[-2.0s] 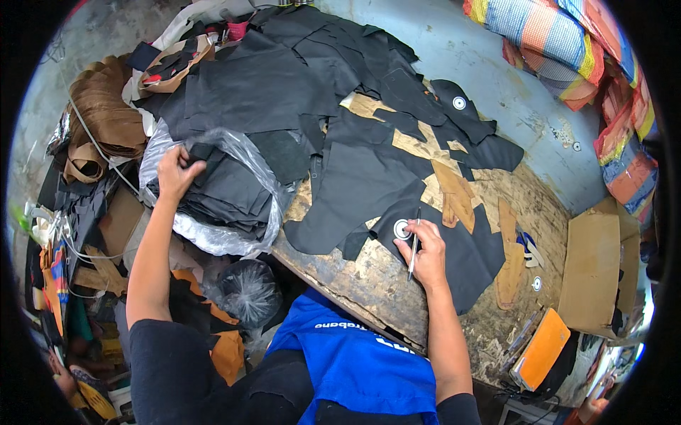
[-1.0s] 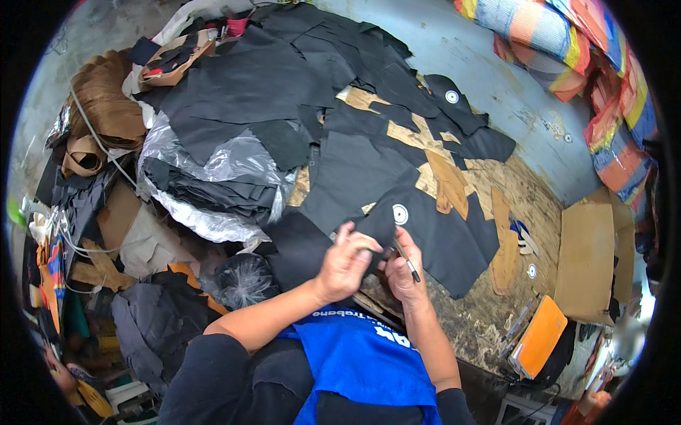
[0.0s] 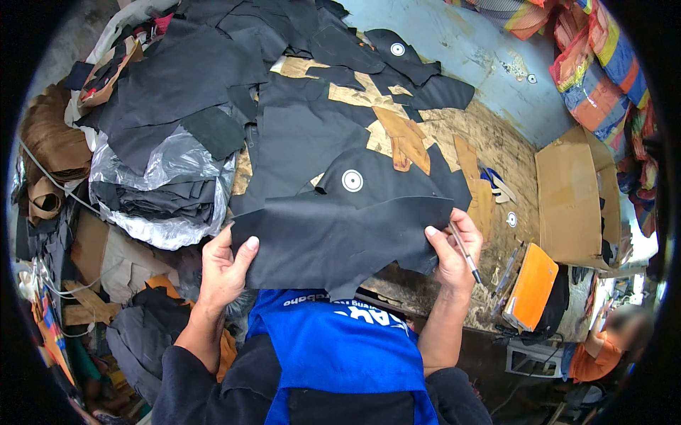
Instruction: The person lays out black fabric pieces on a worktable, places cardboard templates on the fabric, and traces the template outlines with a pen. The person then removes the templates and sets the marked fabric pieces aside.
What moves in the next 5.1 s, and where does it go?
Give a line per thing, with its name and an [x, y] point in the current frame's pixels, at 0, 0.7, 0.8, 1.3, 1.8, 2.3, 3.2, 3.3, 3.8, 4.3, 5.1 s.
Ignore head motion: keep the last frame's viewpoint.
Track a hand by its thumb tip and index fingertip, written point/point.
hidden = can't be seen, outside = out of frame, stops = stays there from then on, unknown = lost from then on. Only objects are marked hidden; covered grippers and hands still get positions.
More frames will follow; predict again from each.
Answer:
ballpoint pen: [464, 252] [433, 85] [411, 83] [321, 204] [210, 185] [188, 179] [373, 175] [384, 168] [347, 203] [388, 167] [350, 99]
clear plastic bag of fabric: [162, 189] [162, 189] [162, 189] [152, 194] [140, 186] [143, 180] [151, 186] [153, 183] [161, 183] [146, 187] [146, 187]
jagged black fabric piece: [340, 239] [301, 72] [301, 86] [289, 118] [289, 118] [289, 118] [289, 118] [289, 118] [289, 118] [289, 118] hidden
long black fabric piece: hidden hidden hidden hidden [160, 166] [150, 159] [260, 198] [279, 199] [282, 203] [306, 192] [293, 118]
left hand: [257, 241]/[260, 223] [205, 49]/[201, 34] [195, 59]/[186, 41] [152, 180]/[149, 159] [163, 110]/[160, 108] [159, 109]/[168, 98] [143, 119]/[156, 107] [142, 120]/[155, 110] [137, 121]/[140, 113] [221, 194]/[236, 161] [160, 363]/[230, 354]
right hand: [427, 231]/[437, 208] [388, 65]/[399, 50] [382, 73]/[396, 64] [282, 172]/[277, 173] [196, 189]/[185, 164] [185, 171]/[169, 164] [364, 171]/[344, 166] [370, 160]/[353, 153] [329, 191]/[348, 179] [370, 157]/[376, 152] [329, 78]/[328, 88]

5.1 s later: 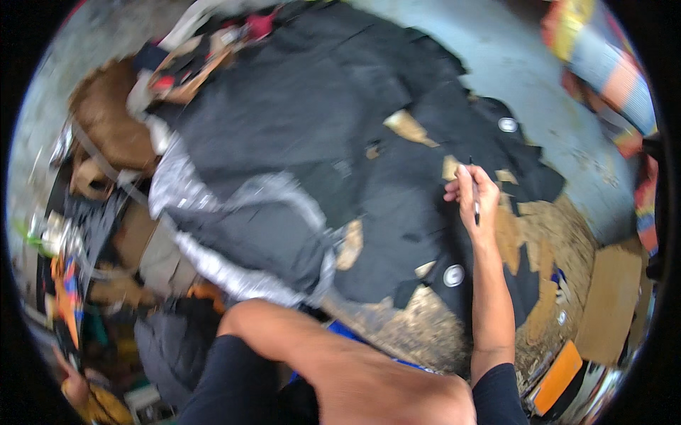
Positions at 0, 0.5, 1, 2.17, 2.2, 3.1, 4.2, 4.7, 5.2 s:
ballpoint pen: [475, 193] [274, 238] [295, 235] [286, 240] [290, 239] [334, 338] [561, 349] [510, 306] [603, 247]
wide pointed black fabric piece: hidden hidden hidden hidden hidden [295, 277] [552, 273] [503, 249] [580, 232]
curved notched black fabric piece: hidden hidden hidden hidden hidden [221, 258] [506, 179] [470, 219] [490, 196]
left hand: outside outside [276, 312]/[276, 304] [311, 302]/[320, 296] [311, 301]/[320, 295] [252, 257]/[283, 247] [450, 170]/[475, 159] [437, 292]/[435, 242] [462, 228]/[454, 189]
right hand: [460, 165]/[454, 173] [262, 247]/[256, 229] [288, 248]/[277, 217] [283, 256]/[272, 224] [284, 255]/[274, 223] [330, 341]/[317, 322] [557, 321]/[562, 319] [495, 297]/[526, 290] [599, 242]/[607, 232]

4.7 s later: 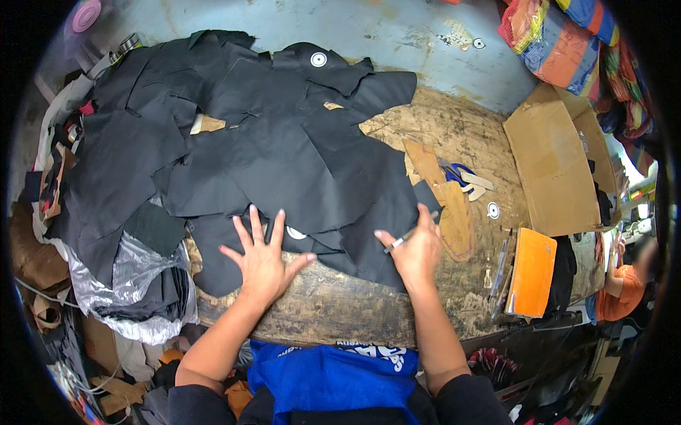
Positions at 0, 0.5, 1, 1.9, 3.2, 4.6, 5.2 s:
ballpoint pen: [410, 234] [475, 110] [631, 143] [439, 283] [409, 274] [424, 321] [456, 293]
wide pointed black fabric piece: [362, 181] [430, 110] [589, 236] [345, 277] [312, 258] hidden [209, 205]
curved notched black fabric piece: [287, 175] [309, 139] [309, 139] [309, 139] [309, 139] [294, 260] [346, 305]
left hand: [311, 261]/[280, 214] [304, 185]/[277, 154] [376, 230]/[323, 176] [265, 272]/[263, 256] [215, 262]/[216, 226] [241, 222]/[307, 174] [239, 326]/[295, 291]
right hand: [384, 233]/[420, 207] [466, 108]/[467, 89] [585, 67]/[603, 27] [425, 253]/[429, 249] [391, 249]/[390, 250] [407, 316]/[399, 314] [440, 274]/[438, 274]

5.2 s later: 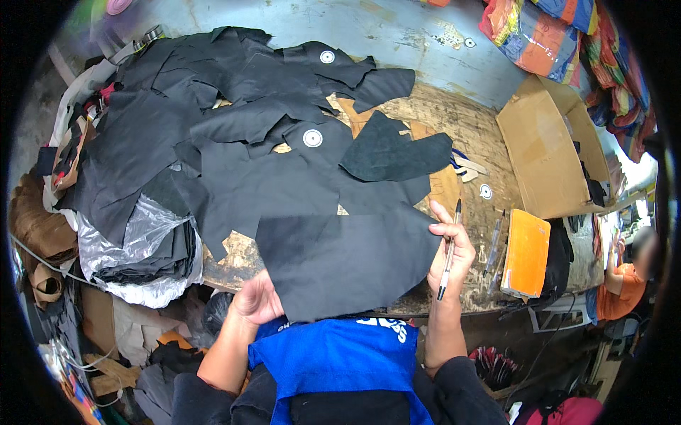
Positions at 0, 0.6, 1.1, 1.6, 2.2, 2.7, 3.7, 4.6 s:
ballpoint pen: [449, 251] [472, 236] [392, 255] [403, 188] [439, 98] [382, 139] [467, 230] [460, 222]
curved notched black fabric piece: [346, 260] [340, 206] [314, 241] [328, 186] [312, 183] [332, 171] stops
rounded black fabric piece: [394, 152] [394, 152] [394, 152] [394, 152] [391, 68] [357, 204] [323, 194] [330, 242]
left hand: [245, 276]/[299, 252] [248, 215]/[246, 184] [254, 233]/[257, 216] [272, 190]/[270, 169] [269, 200]/[238, 166] [253, 201]/[306, 178] [228, 208]/[240, 183] [394, 305]/[392, 259]
right hand: [433, 233]/[431, 231] [443, 224]/[444, 222] [387, 252]/[386, 250] [398, 183]/[397, 175] [423, 66]/[423, 65] [351, 132]/[357, 127] [434, 208]/[432, 204] [452, 219]/[470, 209]

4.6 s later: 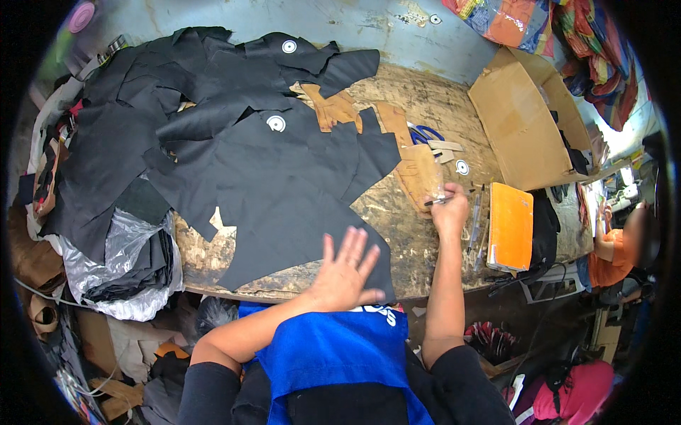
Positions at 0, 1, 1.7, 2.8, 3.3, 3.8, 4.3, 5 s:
ballpoint pen: [438, 201] [355, 227] [368, 225] [389, 236] [390, 237] [391, 223] stops
tapered cardboard template: [421, 178] [307, 227] [322, 234] [341, 232] [341, 233] [348, 208] stops
wide pointed black fabric piece: [208, 181] [208, 181] [208, 181] [208, 181] [234, 170] [234, 168] [229, 166] [197, 131]
rounded black fabric piece: [303, 234] [274, 237] [240, 249] [261, 201] stops
left hand: [378, 291]/[371, 245] [258, 236]/[246, 230] [261, 242]/[261, 234] [251, 194]/[242, 177] [240, 162]/[217, 146] [221, 172]/[201, 153] [220, 173]/[212, 140] [178, 103]/[175, 105]
right hand: [429, 198]/[447, 187] [340, 228]/[346, 211] [337, 239]/[363, 200] [360, 238]/[372, 226] [362, 238]/[373, 228] [367, 216]/[378, 206] stops

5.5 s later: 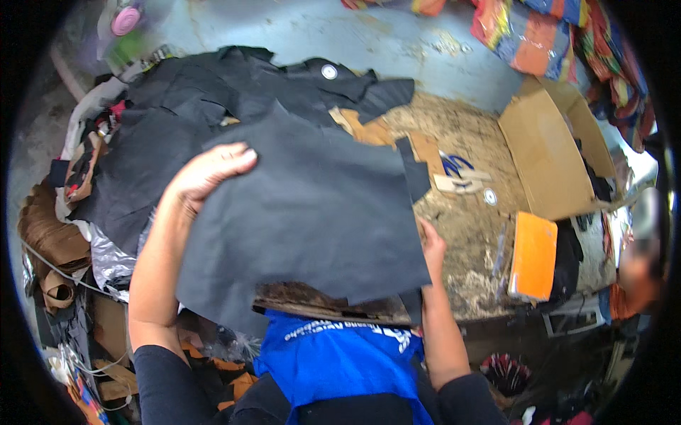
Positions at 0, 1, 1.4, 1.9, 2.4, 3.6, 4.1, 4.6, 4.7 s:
ballpoint pen: [437, 253] [484, 270] [524, 282] [515, 230] [411, 256] [492, 270] [420, 269] [426, 270] [438, 269]
tapered cardboard template: [403, 227] [460, 212] [506, 198] [473, 170] [383, 235] [483, 202] [401, 230] [409, 231] [420, 234]
wide pointed black fabric piece: [309, 212] [343, 264] [323, 288] [333, 251] [311, 233] [320, 218] [325, 230] [316, 234] [316, 235]
rounded black fabric piece: [326, 207] [375, 190] [329, 189] [330, 136] hidden hidden hidden hidden hidden
left hand: [252, 158]/[264, 162] [301, 223]/[281, 228] [241, 238]/[251, 226] [274, 191]/[264, 155] [258, 255]/[232, 241] [195, 230]/[189, 203] [279, 233]/[270, 206] [308, 229]/[291, 201] [307, 231]/[291, 203]
right hand: [405, 230]/[417, 218] [480, 241]/[472, 238] [521, 244]/[508, 234] [504, 207]/[493, 207] [397, 250]/[412, 246] [454, 248]/[472, 204] [404, 243]/[408, 240] [414, 247]/[423, 243] [420, 249]/[433, 240]

